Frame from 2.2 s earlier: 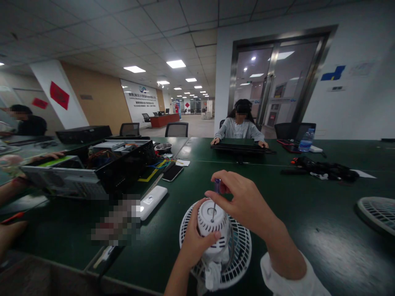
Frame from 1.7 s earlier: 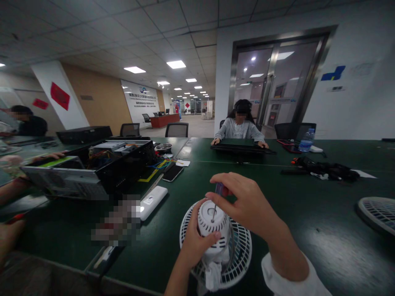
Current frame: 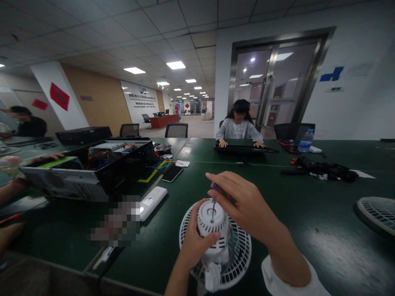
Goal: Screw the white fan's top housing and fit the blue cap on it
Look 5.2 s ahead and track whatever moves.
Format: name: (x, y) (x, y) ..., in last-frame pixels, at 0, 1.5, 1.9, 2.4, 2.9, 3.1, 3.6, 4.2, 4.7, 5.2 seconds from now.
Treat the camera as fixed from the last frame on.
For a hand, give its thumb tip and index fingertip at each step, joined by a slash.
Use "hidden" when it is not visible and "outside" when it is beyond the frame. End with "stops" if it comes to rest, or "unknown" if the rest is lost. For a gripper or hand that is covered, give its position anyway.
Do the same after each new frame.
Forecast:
right hand: (212, 192)/(204, 181) (212, 190)/(200, 174) (209, 192)/(201, 179) (207, 192)/(203, 183) (212, 193)/(200, 179) (206, 190)/(202, 177) (205, 194)/(197, 184) (212, 194)/(201, 183) (205, 196)/(201, 185) (205, 196)/(200, 186)

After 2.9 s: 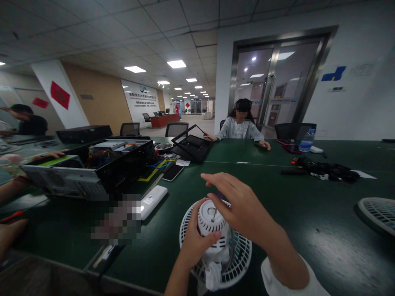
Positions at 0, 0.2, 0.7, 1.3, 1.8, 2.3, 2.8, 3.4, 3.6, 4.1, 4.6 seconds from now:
right hand: (213, 193)/(201, 178) (207, 189)/(203, 176) (206, 193)/(198, 183) (213, 193)/(202, 182) (206, 195)/(202, 184) (206, 195)/(201, 186) (209, 194)/(199, 180) (207, 196)/(203, 187) (209, 193)/(201, 180) (213, 196)/(200, 181) (215, 195)/(202, 180)

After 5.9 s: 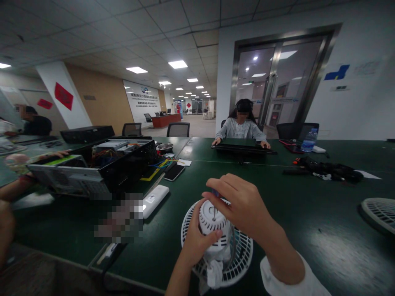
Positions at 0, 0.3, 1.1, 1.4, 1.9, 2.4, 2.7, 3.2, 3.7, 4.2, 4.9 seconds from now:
purple-handled screwdriver: hidden hidden hidden hidden hidden (237, 173) (229, 195) (225, 196) hidden hidden hidden
round blue cap: hidden hidden hidden hidden hidden (264, 219) (264, 219) (261, 221) hidden hidden (143, 237)
right hand: (207, 193)/(205, 188) (211, 194)/(211, 190) (215, 187)/(214, 182) (217, 186)/(216, 181) (219, 184)/(217, 181) (234, 172)/(237, 171) (226, 192)/(228, 188) (258, 216)/(259, 211) (228, 203)/(223, 200) (214, 208)/(208, 212) (211, 208)/(208, 206)

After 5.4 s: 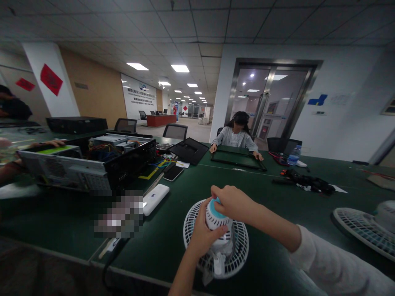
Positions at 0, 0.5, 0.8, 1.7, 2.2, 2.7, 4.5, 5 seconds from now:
right hand: (216, 201)/(214, 198) (225, 208)/(215, 209) (225, 210)/(218, 211) (221, 209)/(218, 205) (217, 205)/(218, 203) (218, 202)/(214, 199) unknown

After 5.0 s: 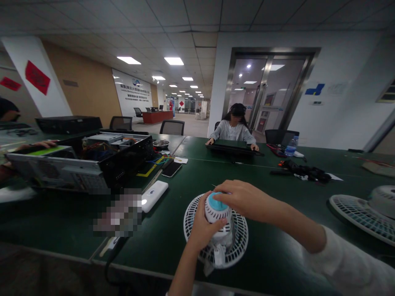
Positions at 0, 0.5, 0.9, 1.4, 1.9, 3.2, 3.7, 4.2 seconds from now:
right hand: (224, 202)/(213, 201) (222, 203)/(216, 203) (220, 203)/(220, 203) (220, 202)/(219, 201) (216, 193)/(210, 190) (213, 195)/(208, 188) (217, 191)/(213, 193) (223, 204)/(214, 202)

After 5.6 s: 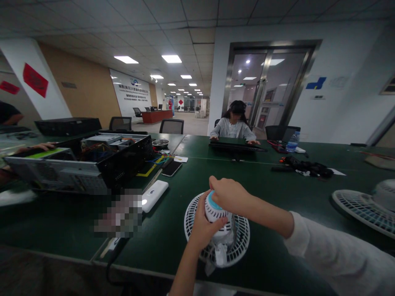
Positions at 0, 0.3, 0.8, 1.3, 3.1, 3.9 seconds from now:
small white fan: (217, 225) (217, 226) (217, 226) (217, 225) (223, 231) (289, 195)
round blue cap: (217, 200) (218, 199) (218, 201) (219, 200) (232, 202) (323, 210)
left hand: (226, 217)/(212, 192) (226, 218)/(212, 192) (226, 217)/(213, 193) (224, 217)/(211, 194) (197, 215)/(193, 214) (275, 190)/(270, 181)
right hand: (217, 192)/(212, 188) (223, 203)/(214, 199) (212, 192)/(211, 191) (226, 203)/(215, 201) (229, 195)/(225, 192) (322, 207)/(321, 204)

